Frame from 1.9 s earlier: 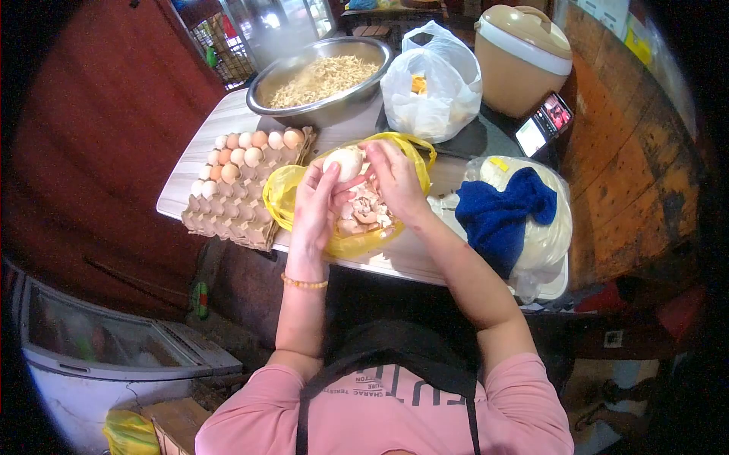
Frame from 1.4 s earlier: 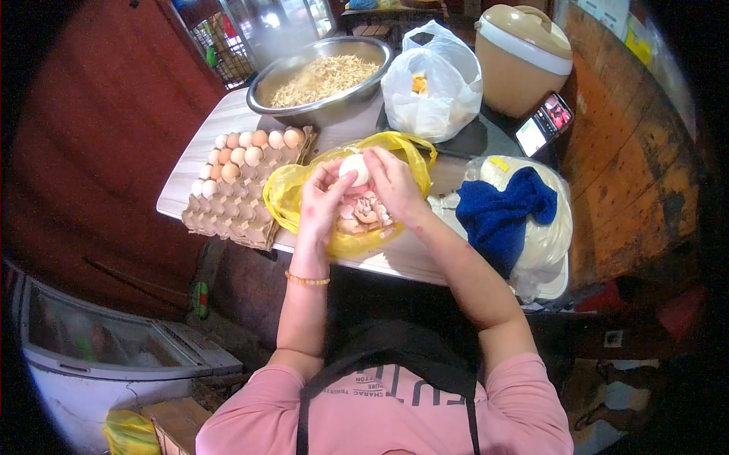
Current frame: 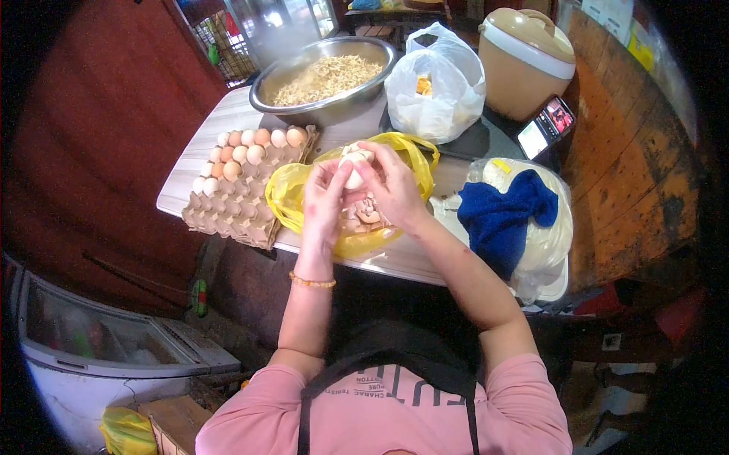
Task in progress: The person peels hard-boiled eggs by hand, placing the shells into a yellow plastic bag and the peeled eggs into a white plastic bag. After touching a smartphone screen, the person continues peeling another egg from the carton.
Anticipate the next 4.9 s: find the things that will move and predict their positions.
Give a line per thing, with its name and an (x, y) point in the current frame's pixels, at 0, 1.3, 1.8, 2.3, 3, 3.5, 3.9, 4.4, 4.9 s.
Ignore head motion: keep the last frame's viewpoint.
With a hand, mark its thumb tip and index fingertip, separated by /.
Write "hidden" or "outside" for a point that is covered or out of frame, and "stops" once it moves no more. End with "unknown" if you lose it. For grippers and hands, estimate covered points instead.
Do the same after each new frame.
white hard-boiled egg: (353, 169) (331, 168) (306, 170) (331, 74) hidden hidden hidden hidden hidden
brown hard-boiled egg: (296, 136) (296, 136) (296, 136) (296, 136) (296, 136) (296, 136) (298, 135) (327, 113) (378, 176)
left hand: (346, 161)/(347, 158) (323, 161)/(331, 160) (284, 161)/(312, 166) (323, 61)/(332, 63) (440, 43)/(432, 35) (282, 80)/(278, 76) (303, 141)/(292, 124) (335, 127)/(309, 98) (372, 176)/(373, 159)
right hand: (367, 158)/(363, 149) (360, 165)/(358, 152) (370, 152)/(367, 149) (361, 171)/(365, 159) (384, 166)/(389, 161) (405, 135)/(413, 138) (407, 135)/(413, 136) (439, 119)/(442, 120) (408, 135)/(400, 129)

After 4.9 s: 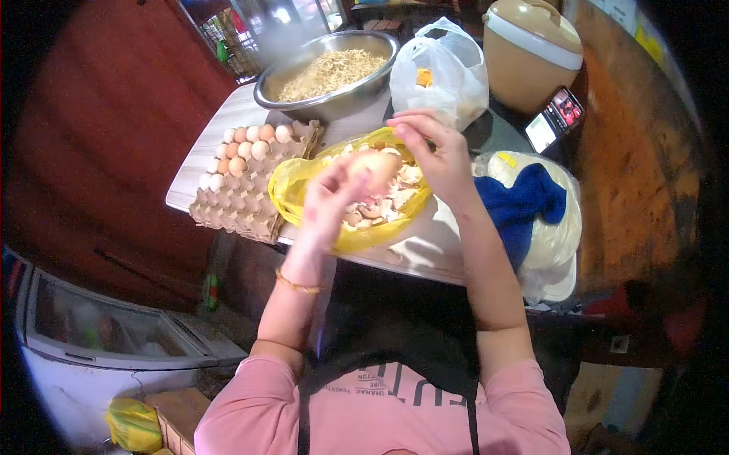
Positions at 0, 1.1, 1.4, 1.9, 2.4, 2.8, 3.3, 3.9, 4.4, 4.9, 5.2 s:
brown hard-boiled egg: (374, 171) (271, 182) (284, 194) (248, 125) (236, 169) (326, 157) (315, 173) (334, 165) (324, 160) (332, 162) (333, 161)
yellow plastic bag of eggshells: (355, 199) (361, 192) (352, 195) (347, 170) (346, 192) stops
left hand: (368, 171)/(370, 153) (265, 184)/(271, 174) (273, 193)/(284, 183) (238, 124)/(258, 121) (227, 177)/(235, 160) (333, 155)/(333, 152) (302, 167)/(318, 164) (333, 157)/(340, 154) (319, 153)/(327, 151) (329, 154)/(337, 151) (327, 153)/(337, 152)
right hand: (404, 127)/(396, 122) (396, 257)/(391, 252) (381, 158)/(382, 139) (419, 108)/(414, 89) (459, 237)/(460, 227) (464, 240)/(466, 239) (376, 172)/(381, 162) (347, 160)/(344, 148) (351, 166)/(352, 157) stops

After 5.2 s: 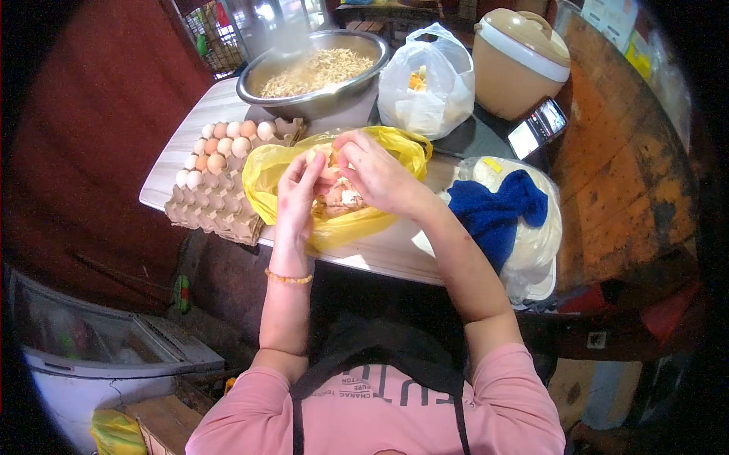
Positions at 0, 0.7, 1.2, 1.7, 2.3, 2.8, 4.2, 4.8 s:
brown hard-boiled egg: (325, 160) (325, 159) (324, 157) (327, 163) (342, 165) (332, 163) (338, 161) (340, 164)
left hand: (318, 152)/(326, 151) (309, 148)/(326, 151) (303, 148)/(322, 146) (307, 147)/(328, 146) (334, 157)/(345, 152) (324, 156)/(332, 148) stops
right hand: (346, 168)/(348, 159) (354, 146)/(354, 146) (361, 136)/(366, 136) (343, 156)/(340, 138) (354, 143)/(354, 137) (357, 137)/(356, 137) (348, 143)/(344, 141) (353, 144)/(356, 143)

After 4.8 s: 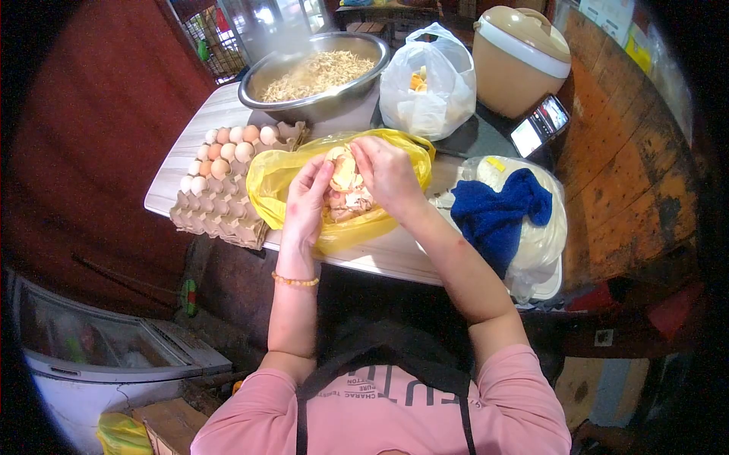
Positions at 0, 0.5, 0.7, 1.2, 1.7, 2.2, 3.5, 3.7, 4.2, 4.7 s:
brown hard-boiled egg: (343, 167) (340, 163) (339, 160) (346, 164) (337, 160) (341, 165) (336, 162) (334, 155) (341, 160) (345, 154)
left hand: (327, 159)/(338, 152) (322, 154)/(336, 146) (346, 162)/(344, 150) (359, 175)/(352, 157) (347, 163)/(339, 144) (354, 168)/(351, 152) (333, 169)/(335, 149) (340, 163)/(328, 144) (357, 169)/(331, 150) (352, 161)/(338, 149)

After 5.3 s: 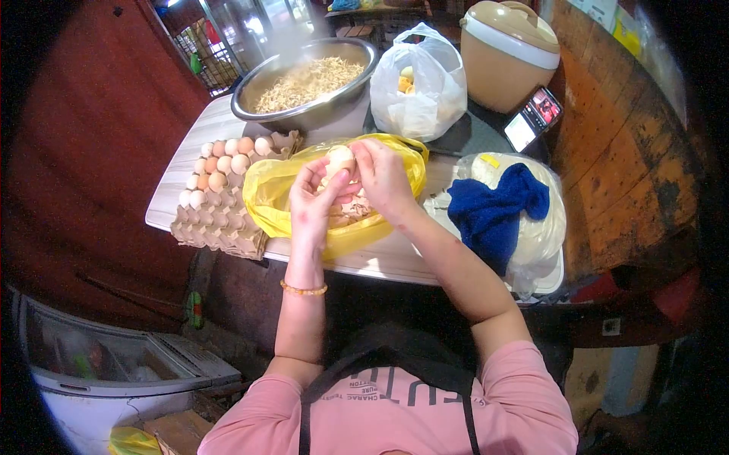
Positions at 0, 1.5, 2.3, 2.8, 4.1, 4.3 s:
brown hard-boiled egg: (339, 162) (341, 167) (341, 160) (330, 161) (328, 141) (331, 140)
left hand: (344, 169)/(333, 157) (335, 169)/(342, 163) (335, 168)/(318, 145) (320, 165)/(322, 149) (310, 146)/(329, 136) (308, 148)/(324, 138)
right hand: (356, 143)/(354, 146) (355, 145)/(356, 144) (354, 145)/(348, 147) (352, 143)/(350, 141) (344, 156)/(347, 131) (350, 148)/(349, 125)

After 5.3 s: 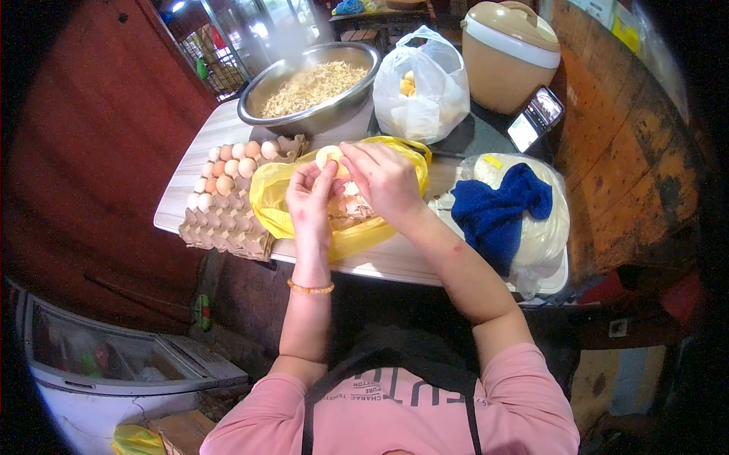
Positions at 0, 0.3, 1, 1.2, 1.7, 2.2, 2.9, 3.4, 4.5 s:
brown hard-boiled egg: (333, 160) (338, 163) (339, 163) (338, 162) (334, 165) (338, 169) (335, 165) (335, 175) (342, 167)
left hand: (330, 162)/(326, 159) (337, 163)/(331, 163) (332, 165)/(330, 157) (329, 164)/(333, 158) (325, 164)/(329, 158) (330, 169)/(334, 164) (327, 166)/(333, 160) (322, 166)/(332, 164) (344, 166)/(341, 157)
right hand: (349, 161)/(347, 143) (356, 156)/(354, 148) (361, 145)/(362, 142) (365, 142)/(365, 138) (347, 157)/(346, 150) (351, 159)/(350, 154) (348, 156)/(348, 147) (341, 167)/(340, 159) (358, 153)/(360, 150)

